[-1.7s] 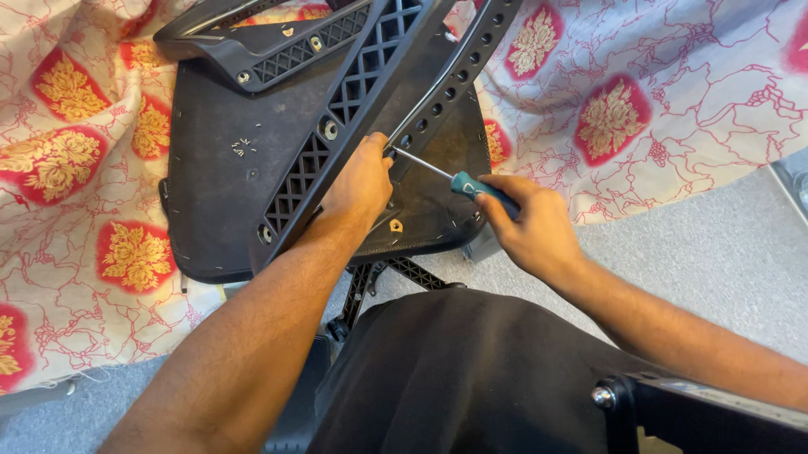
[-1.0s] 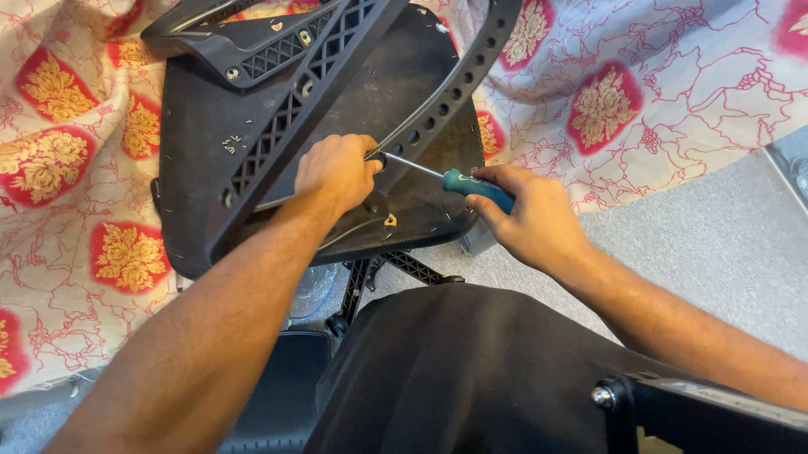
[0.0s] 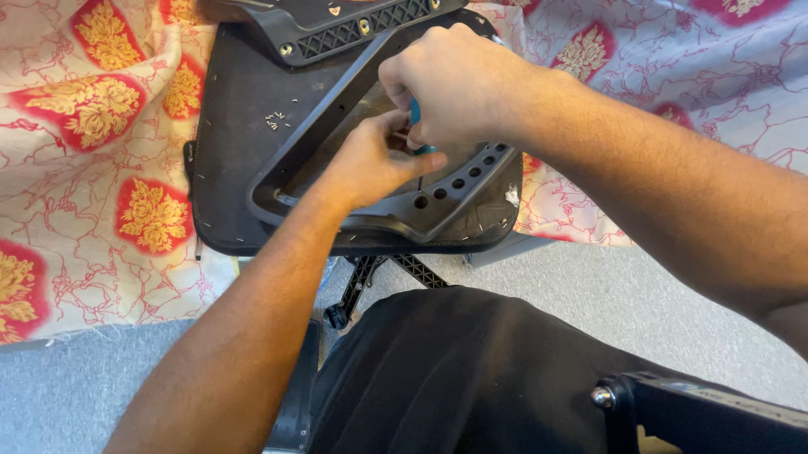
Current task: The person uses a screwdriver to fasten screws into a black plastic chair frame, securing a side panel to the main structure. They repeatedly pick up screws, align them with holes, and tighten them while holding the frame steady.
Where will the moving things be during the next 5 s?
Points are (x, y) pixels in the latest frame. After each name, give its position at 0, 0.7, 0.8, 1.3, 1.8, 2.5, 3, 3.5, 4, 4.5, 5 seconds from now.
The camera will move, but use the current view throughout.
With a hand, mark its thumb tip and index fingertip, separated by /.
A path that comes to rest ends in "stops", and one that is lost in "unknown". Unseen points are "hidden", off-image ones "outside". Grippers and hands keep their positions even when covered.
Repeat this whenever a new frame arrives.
teal-handled screwdriver: (418, 136) (406, 130) (412, 137) (415, 140) (406, 133) (419, 143) (420, 144) (423, 141) (417, 137) (402, 137) (404, 148)
left hand: (436, 163)/(424, 135) (424, 164)/(416, 126) (425, 165)/(415, 124) (422, 171)/(416, 131) (417, 169)/(410, 129) (424, 171)/(413, 151) (427, 168)/(419, 136) (426, 170)/(424, 143) (423, 168)/(420, 139) (415, 169)/(413, 135) (425, 204)/(411, 184)
right hand: (430, 147)/(417, 104) (397, 154)/(393, 96) (410, 153)/(384, 101) (407, 155)/(386, 116) (396, 149)/(383, 99) (407, 162)/(386, 112) (423, 155)/(398, 110) (421, 150)/(409, 105) (408, 150)/(392, 102) (388, 156)/(381, 100) (385, 146)/(378, 98)

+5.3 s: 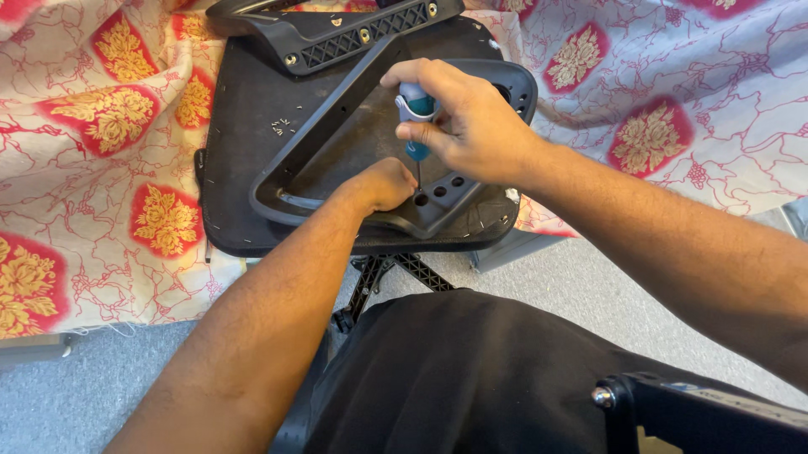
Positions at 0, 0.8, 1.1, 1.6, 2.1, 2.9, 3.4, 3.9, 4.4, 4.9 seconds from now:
teal-handled screwdriver: (417, 139) (429, 130) (436, 128) (436, 128) (426, 133) (424, 137) (433, 138) (439, 129) (435, 127) (430, 133)
right hand: (402, 134)/(389, 85) (406, 138)/(408, 76) (411, 142)/(412, 84) (419, 146)/(420, 86) (428, 145)/(408, 75) (422, 149)/(410, 84) (422, 119)/(430, 64) (426, 122)/(433, 64) (436, 128)/(428, 62) (414, 136)/(415, 66)

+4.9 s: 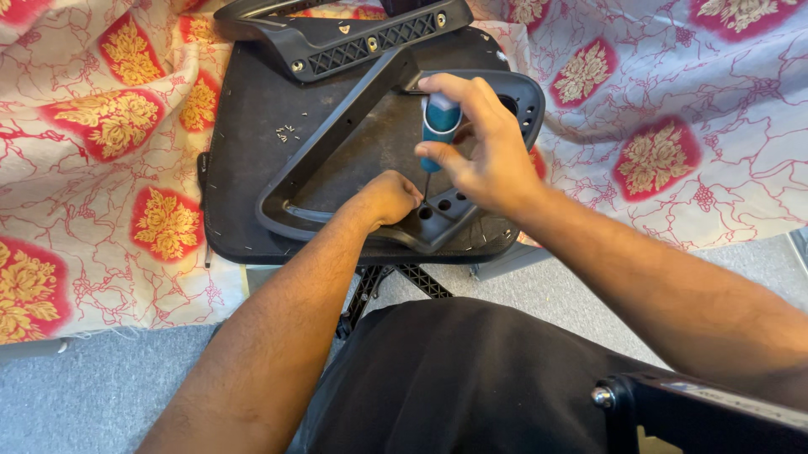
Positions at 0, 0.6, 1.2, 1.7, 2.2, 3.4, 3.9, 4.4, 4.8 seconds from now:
teal-handled screwdriver: (434, 146) (490, 144) (517, 130) (556, 121) (560, 125) (545, 104) (542, 106) (566, 108) (590, 110)
black plastic armrest frame with round holes: (337, 125) (355, 117) stops
small metal screw: hidden hidden hidden hidden hidden (447, 142) (447, 138) (460, 130) (482, 131)
left hand: (418, 202)/(420, 204) (361, 131)/(357, 131) (301, 123)/(301, 117) (308, 114)/(305, 110) (309, 105)/(307, 102) (437, 145)/(443, 140) (438, 140)/(443, 136) (455, 137)/(461, 128) (468, 154)/(465, 141)
right hand: (418, 149)/(420, 81) (494, 115)/(537, 61) (534, 106)/(586, 67) (586, 100)/(643, 67) (586, 101)/(643, 73) (579, 77)/(646, 44) (575, 88)/(634, 61) (611, 92)/(661, 67) (635, 95)/(688, 73)

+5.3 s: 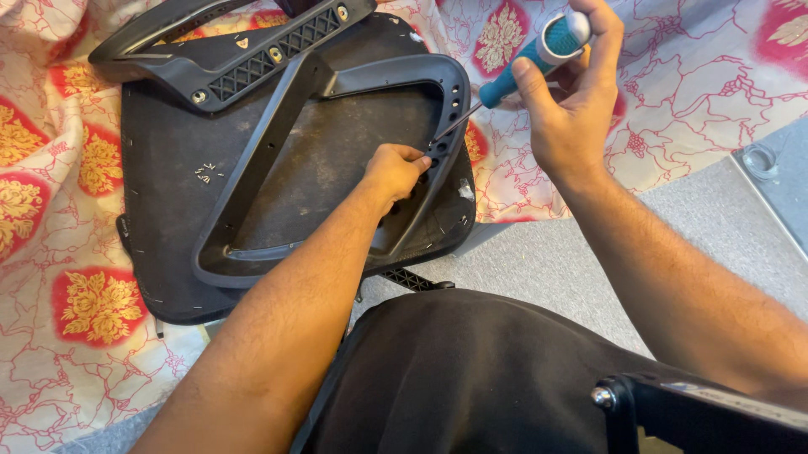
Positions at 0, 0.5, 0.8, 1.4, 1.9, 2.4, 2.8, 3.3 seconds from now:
teal-handled screwdriver: (497, 88) (482, 87) (469, 94) (457, 96) (453, 101) (451, 103) (454, 99) (456, 95)
right hand: (519, 64)/(577, 15) (495, 68)/(542, 12) (481, 75)/(518, 16) (461, 80)/(496, 18) (454, 89)/(485, 25) (452, 90)/(484, 27) (457, 84)/(491, 21) (465, 79)/(497, 19)

